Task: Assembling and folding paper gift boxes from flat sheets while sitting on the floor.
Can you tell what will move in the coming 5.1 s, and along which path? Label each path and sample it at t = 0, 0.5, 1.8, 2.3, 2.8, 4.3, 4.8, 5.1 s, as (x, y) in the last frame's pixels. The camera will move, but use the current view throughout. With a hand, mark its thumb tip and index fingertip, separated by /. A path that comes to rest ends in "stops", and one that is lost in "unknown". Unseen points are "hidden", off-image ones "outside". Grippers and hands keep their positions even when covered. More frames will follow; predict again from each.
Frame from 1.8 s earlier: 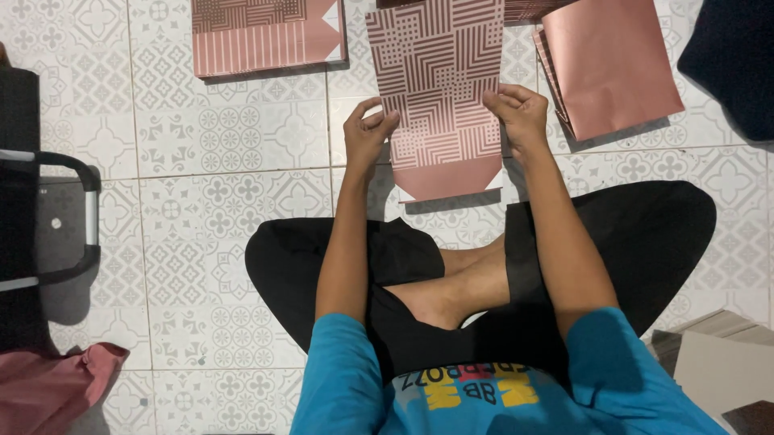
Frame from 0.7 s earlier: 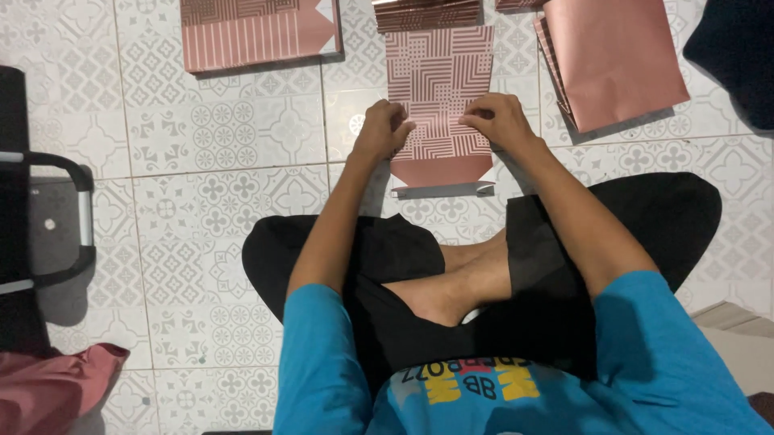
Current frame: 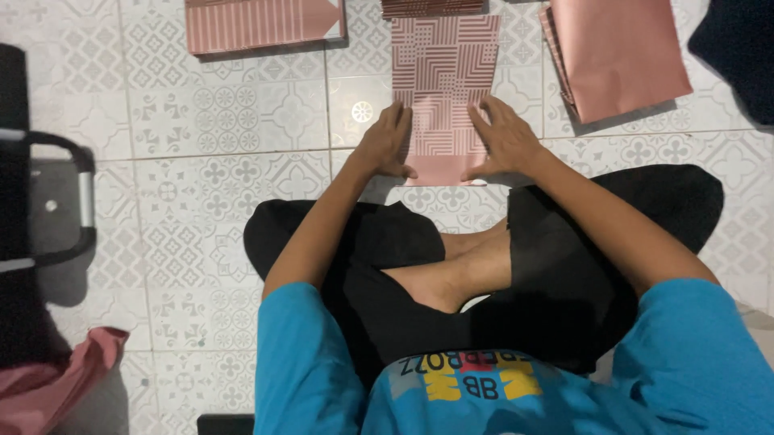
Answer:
rose-gold geometric-patterned paper gift bag: (444, 100) (441, 96) (445, 105) (435, 100) (438, 86) (446, 115) (446, 91) (451, 77)
left hand: (417, 183)/(409, 109) (419, 176)/(396, 122) (419, 179)/(402, 123) (413, 177)/(400, 118) (460, 172)/(437, 111) (419, 128)/(390, 99) (376, 88)/(371, 70) (384, 112)/(356, 24)
right hand: (464, 179)/(469, 106) (454, 183)/(450, 132) (421, 72)/(408, 39) (444, 160)/(436, 136) (467, 172)/(453, 130) (478, 120)/(488, 83) (500, 79)/(493, 70) (533, 56)/(513, 53)

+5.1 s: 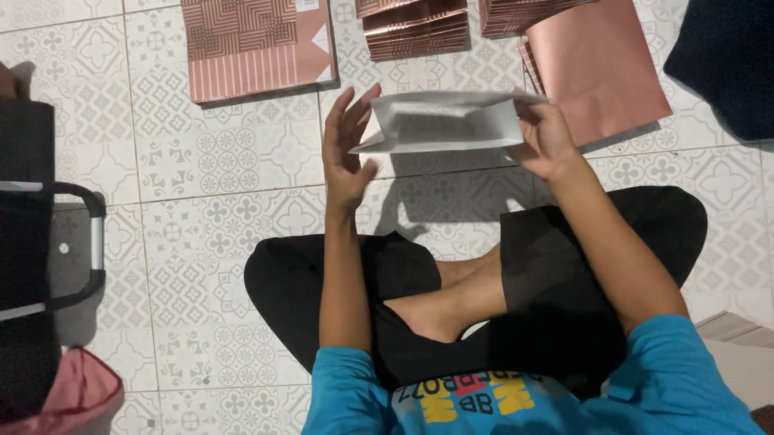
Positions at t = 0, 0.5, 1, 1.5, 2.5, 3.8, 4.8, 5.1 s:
rose-gold geometric-patterned paper gift bag: (444, 123) (429, 104) (443, 117) (434, 113) (417, 140) (457, 119) (458, 110) (463, 110)
left hand: (383, 161)/(355, 88) (384, 128)/(341, 122) (469, 192)/(465, 143) (424, 181)/(422, 171) (416, 207)/(396, 193) (445, 179)/(437, 154) (450, 189)/(456, 182) (458, 185)/(456, 173)
right hand: (519, 99)/(500, 96) (509, 108)/(513, 89) (475, 180)/(488, 145) (477, 180)/(431, 142) (475, 189)/(452, 169) (496, 157)/(493, 150) (472, 184)/(465, 172) (472, 179)/(466, 173)

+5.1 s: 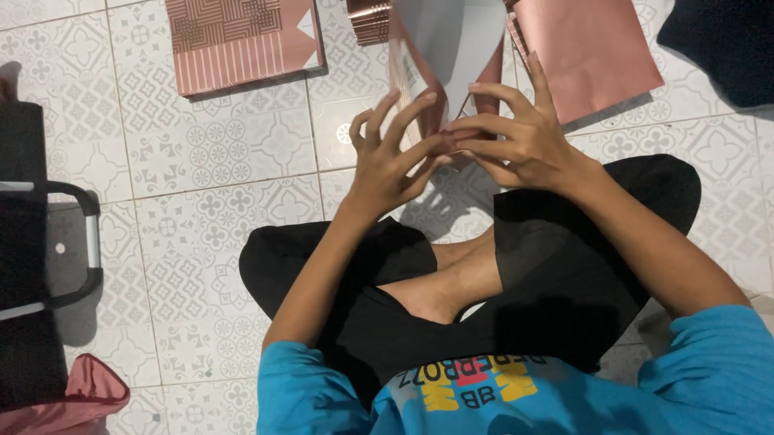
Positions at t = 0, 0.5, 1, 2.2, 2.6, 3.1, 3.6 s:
rose-gold geometric-patterned paper gift bag: (450, 75) (438, 74) (423, 74) (435, 67) (430, 69) (417, 78) (412, 78)
left hand: (448, 153)/(446, 141) (440, 146)/(435, 142) (453, 155)/(447, 144) (432, 113)/(433, 96) (438, 114)/(439, 113) (432, 122)/(429, 132) (438, 118)/(425, 130)
right hand: (463, 148)/(456, 142) (460, 142)/(463, 137) (478, 131)/(481, 128) (447, 119)/(449, 106) (450, 133)/(447, 128) (450, 136)/(446, 130) (461, 131)/(454, 124)

